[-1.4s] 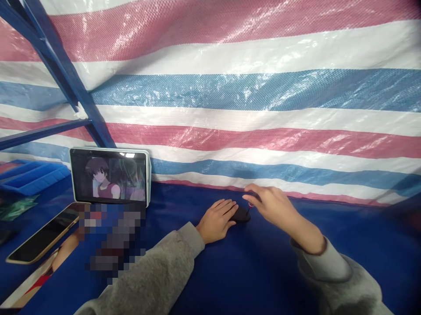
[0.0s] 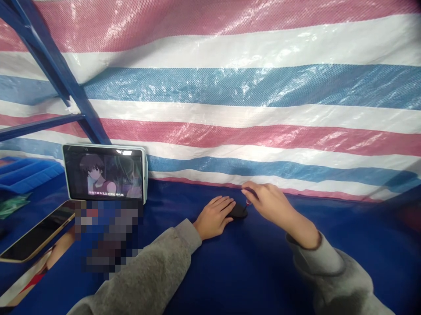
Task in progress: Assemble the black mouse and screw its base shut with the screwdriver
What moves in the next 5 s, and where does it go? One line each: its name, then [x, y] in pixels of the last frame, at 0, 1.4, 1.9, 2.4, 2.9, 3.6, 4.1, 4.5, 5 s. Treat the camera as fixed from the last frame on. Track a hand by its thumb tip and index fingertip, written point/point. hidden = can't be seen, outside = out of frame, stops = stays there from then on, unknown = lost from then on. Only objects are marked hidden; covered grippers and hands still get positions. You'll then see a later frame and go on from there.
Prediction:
black computer mouse: [236, 211] [235, 210] [236, 210] [248, 213] stops
small red and blue screwdriver: [249, 199] [247, 200] [248, 199] [265, 202] stops
left hand: [233, 218]/[238, 204] [234, 219]/[238, 204] [234, 219]/[238, 203] [243, 221]/[251, 208] stops
right hand: [244, 190]/[242, 189] [247, 192]/[242, 190] [249, 192]/[246, 189] [266, 193]/[260, 191] [262, 193]/[261, 191] [263, 193]/[259, 190] [262, 192]/[257, 190] [262, 193]/[257, 192] [257, 190]/[259, 194]

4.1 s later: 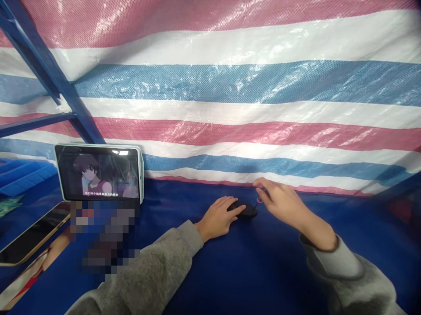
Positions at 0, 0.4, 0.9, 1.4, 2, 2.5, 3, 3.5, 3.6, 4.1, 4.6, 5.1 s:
small red and blue screwdriver: [259, 199] [259, 199] [259, 200] [258, 199] [258, 200] [261, 200] [262, 199] [261, 199] [261, 199] [261, 193] [274, 216] [263, 222]
right hand: [258, 188]/[254, 187] [258, 190]/[253, 189] [253, 187]/[255, 191] [259, 188]/[256, 192] [261, 188]/[255, 187] [259, 187]/[258, 187] [256, 189]/[261, 187] [253, 191]/[255, 187] [252, 191]/[256, 189] [256, 189]/[259, 190] [274, 194]/[275, 185] [260, 205]/[260, 201]

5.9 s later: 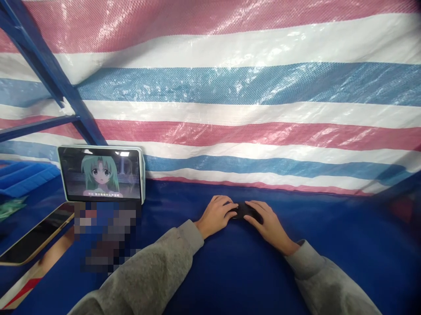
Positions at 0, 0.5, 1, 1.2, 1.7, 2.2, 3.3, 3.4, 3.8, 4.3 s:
small red and blue screwdriver: hidden hidden hidden hidden hidden hidden hidden [263, 228] [262, 211] [258, 190]
left hand: [237, 212]/[240, 206] [236, 210]/[238, 209] [236, 210]/[238, 212] [236, 211]/[237, 212] [241, 221]/[243, 208] [240, 215]/[242, 204] [241, 219]/[246, 205] [241, 219]/[246, 205] [241, 217]/[248, 205] [242, 218]/[249, 207]
right hand: [246, 216]/[246, 203] [246, 215]/[244, 202] [247, 215]/[244, 202] [247, 215]/[244, 202] [247, 215]/[244, 202] [247, 217]/[247, 201] [254, 210]/[248, 203] [260, 206]/[252, 200] [262, 208]/[260, 199] [256, 188]/[254, 177]

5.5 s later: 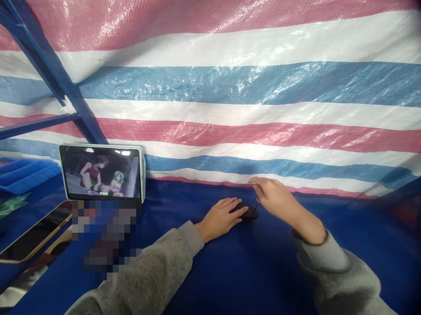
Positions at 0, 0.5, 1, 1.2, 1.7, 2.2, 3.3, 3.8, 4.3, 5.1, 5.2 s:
left hand: [242, 220]/[249, 209] [240, 219]/[248, 210] [238, 219]/[249, 209] [233, 220]/[253, 213] [231, 218]/[250, 209] [230, 219]/[248, 210] [233, 219]/[247, 210] stops

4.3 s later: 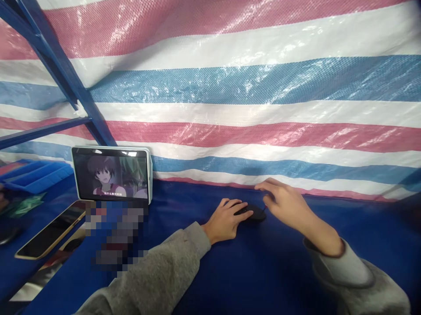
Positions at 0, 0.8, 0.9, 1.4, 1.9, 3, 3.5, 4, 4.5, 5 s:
right hand: [268, 193]/[255, 190] [267, 189]/[260, 190] [267, 190]/[259, 189] [263, 188]/[260, 190] [268, 190]/[265, 187] [264, 186]/[275, 199] [263, 188]/[270, 198] [264, 190]/[271, 198] [267, 191]/[271, 200] [271, 190]/[270, 194]

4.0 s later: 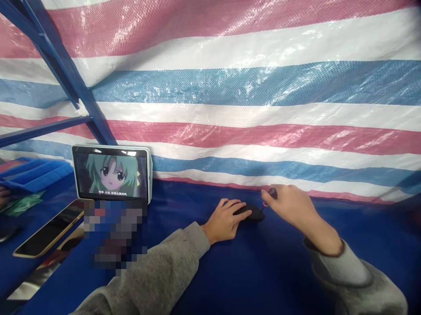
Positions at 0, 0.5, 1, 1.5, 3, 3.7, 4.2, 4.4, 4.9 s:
small red and blue screwdriver: [267, 200] [268, 201] [269, 199] [267, 200] [257, 227] [250, 231] stops
right hand: [264, 190]/[270, 198] [266, 191]/[270, 200] [271, 190]/[269, 195] [266, 192]/[259, 191] [264, 229]/[256, 227] [250, 210]/[247, 196] [245, 219]/[245, 205] [243, 221]/[243, 206] [247, 219]/[244, 204]

